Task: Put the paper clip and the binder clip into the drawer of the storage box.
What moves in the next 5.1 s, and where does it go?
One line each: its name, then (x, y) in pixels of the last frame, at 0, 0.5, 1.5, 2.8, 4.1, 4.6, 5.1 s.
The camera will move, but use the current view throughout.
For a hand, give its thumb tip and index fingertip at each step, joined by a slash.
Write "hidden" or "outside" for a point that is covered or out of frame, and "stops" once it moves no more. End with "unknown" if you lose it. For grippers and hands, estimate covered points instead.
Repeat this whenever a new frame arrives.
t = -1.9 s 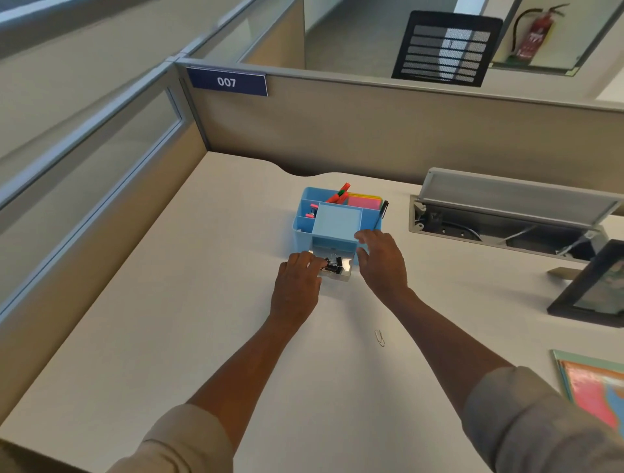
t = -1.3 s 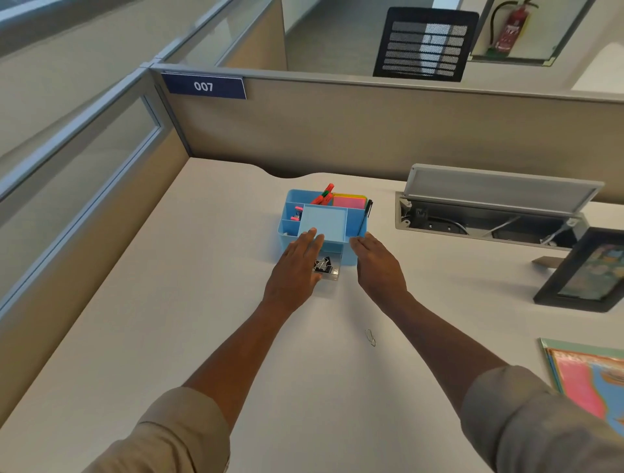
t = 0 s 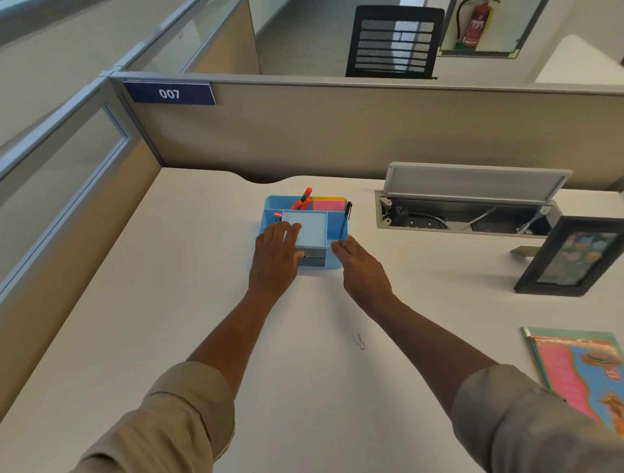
clear plastic drawer: (310, 261) (304, 263) (303, 282) stops
metal paper clip: (360, 340) (360, 340) (360, 340) (363, 345) (307, 285) hidden hidden
left hand: (299, 259)/(295, 232) (298, 286)/(298, 260) (296, 292)/(293, 287) (355, 339)/(356, 340) (297, 316)/(292, 287) (304, 323)/(303, 294) (379, 350)/(387, 336)
right hand: (344, 268)/(336, 240) (345, 265)/(336, 239) (345, 266)/(336, 240) (392, 350)/(384, 344) (307, 276)/(310, 276) (346, 296)/(343, 296) (416, 351)/(408, 344)

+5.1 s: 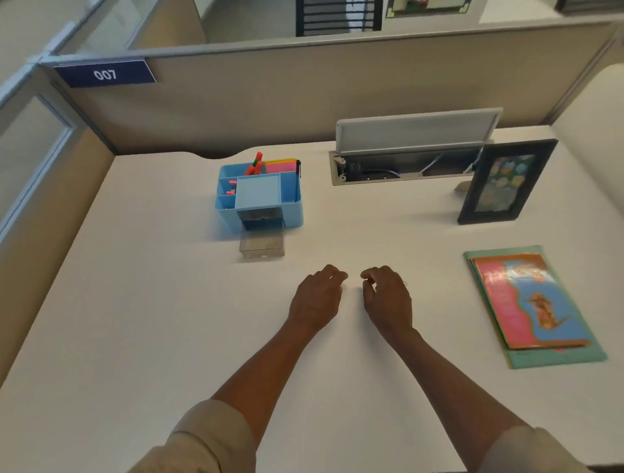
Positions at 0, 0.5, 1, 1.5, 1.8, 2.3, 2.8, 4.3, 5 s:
metal paper clip: (399, 281) (399, 281) (382, 286) (375, 287) (366, 278) (302, 260) (275, 237) hidden hidden
left hand: (338, 288)/(345, 275) (376, 291)/(391, 277) (376, 283)/(375, 283) (368, 284)/(366, 282) (354, 278)/(357, 282) (293, 265)/(293, 258) (266, 275)/(255, 246) (369, 311)/(373, 290) (361, 307)/(364, 292)
right hand: (370, 283)/(363, 279) (428, 297)/(422, 291) (441, 295)/(435, 290) (418, 287)/(410, 282) (377, 282)/(373, 278) (309, 258)/(309, 259) (275, 229)/(278, 233) (411, 309)/(407, 301) (409, 305)/(404, 300)

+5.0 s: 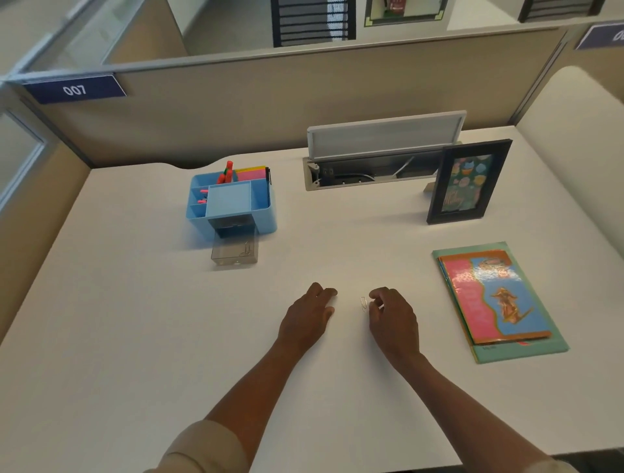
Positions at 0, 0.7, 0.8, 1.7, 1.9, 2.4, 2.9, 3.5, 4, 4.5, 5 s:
metal paper clip: (364, 300) (321, 309) (323, 308) (278, 269) (256, 250) (239, 238) hidden hidden hidden hidden hidden
metal paper clip: (368, 303) (368, 303) (368, 303) (368, 303) (368, 303) (368, 303) (368, 303) (368, 303) (368, 303) (365, 308) (349, 295)
left hand: (330, 308)/(333, 294) (317, 314)/(309, 316) (319, 314)/(309, 316) (258, 289)/(251, 267) (239, 285)/(231, 255) (231, 282)/(226, 251) (231, 283)/(225, 250) (268, 284)/(279, 274) (339, 302)/(353, 296) (355, 301)/(357, 302) (339, 293)/(343, 294)
right hand: (376, 304)/(371, 299) (346, 301)/(339, 296) (340, 303)/(334, 298) (285, 263)/(285, 267) (262, 244)/(264, 248) (241, 231)/(246, 234) (240, 237)/(245, 239) (330, 267)/(320, 263) (397, 322)/(392, 311) (388, 321)/(387, 315) (356, 300)/(355, 300)

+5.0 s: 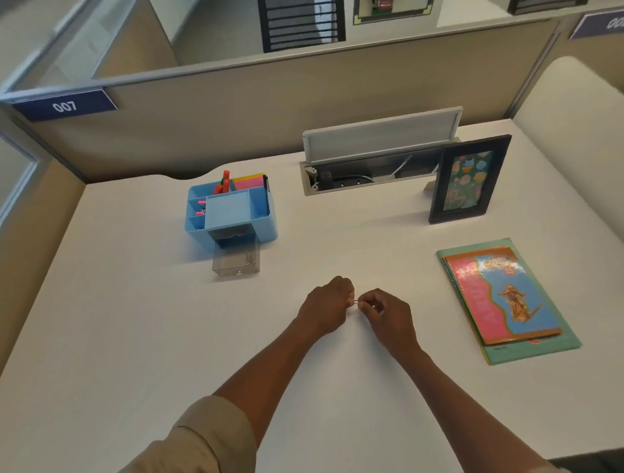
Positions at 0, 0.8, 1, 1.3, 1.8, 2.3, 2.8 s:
clear plastic drawer: (236, 259) (236, 259) (236, 259) (236, 259) (237, 256) (233, 242) (233, 240)
metal paper clip: (355, 301) (235, 249) (235, 255) hidden hidden hidden hidden
left hand: (345, 299)/(348, 300) (236, 286)/(230, 270) (233, 285)/(229, 269) (234, 285)/(229, 269) (238, 264)/(233, 257) (244, 262)/(236, 250) (250, 261)/(243, 243)
right hand: (362, 306)/(360, 306) (232, 241)/(236, 242) (233, 246)/(239, 246) (237, 244)/(243, 245) (256, 231)/(254, 215) (254, 233)/(253, 217) (259, 239)/(256, 222)

